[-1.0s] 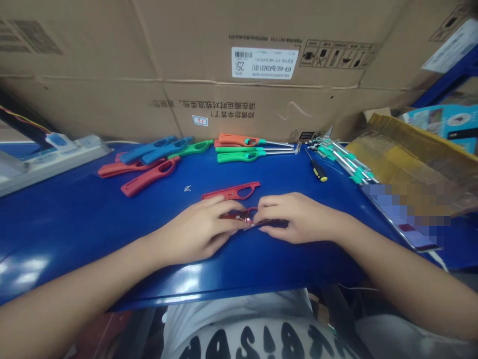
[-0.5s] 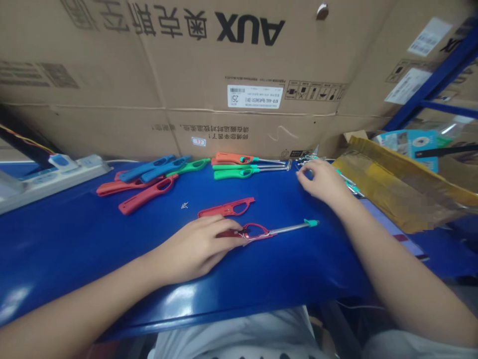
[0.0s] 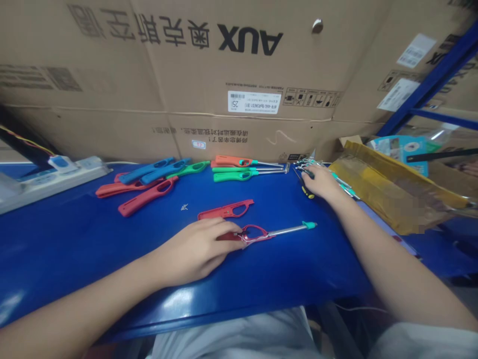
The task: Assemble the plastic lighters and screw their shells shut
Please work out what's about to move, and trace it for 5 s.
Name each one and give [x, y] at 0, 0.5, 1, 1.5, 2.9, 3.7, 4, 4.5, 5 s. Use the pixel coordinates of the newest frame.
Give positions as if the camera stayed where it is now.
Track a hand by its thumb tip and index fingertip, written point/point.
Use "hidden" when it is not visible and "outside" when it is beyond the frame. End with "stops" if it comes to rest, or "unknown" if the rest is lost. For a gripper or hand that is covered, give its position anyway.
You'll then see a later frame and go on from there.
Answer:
clear lighter gas tank: hidden hidden hidden hidden [228, 224] [227, 231] [226, 231] [228, 232] [230, 234]
left hand: [228, 249]/[249, 247] [228, 249]/[249, 247] [228, 249]/[249, 246] [227, 248]/[248, 246] [239, 225]/[238, 228] [242, 238]/[241, 231] [241, 235]/[244, 228] [242, 235]/[243, 231] [241, 237]/[242, 233]
right hand: [301, 174]/[299, 172] [300, 172]/[301, 173] [296, 173]/[299, 178] [297, 176]/[304, 181] [247, 248]/[243, 243] [250, 242]/[248, 240] [251, 241]/[250, 241] [245, 241]/[249, 237] [244, 236]/[244, 237]

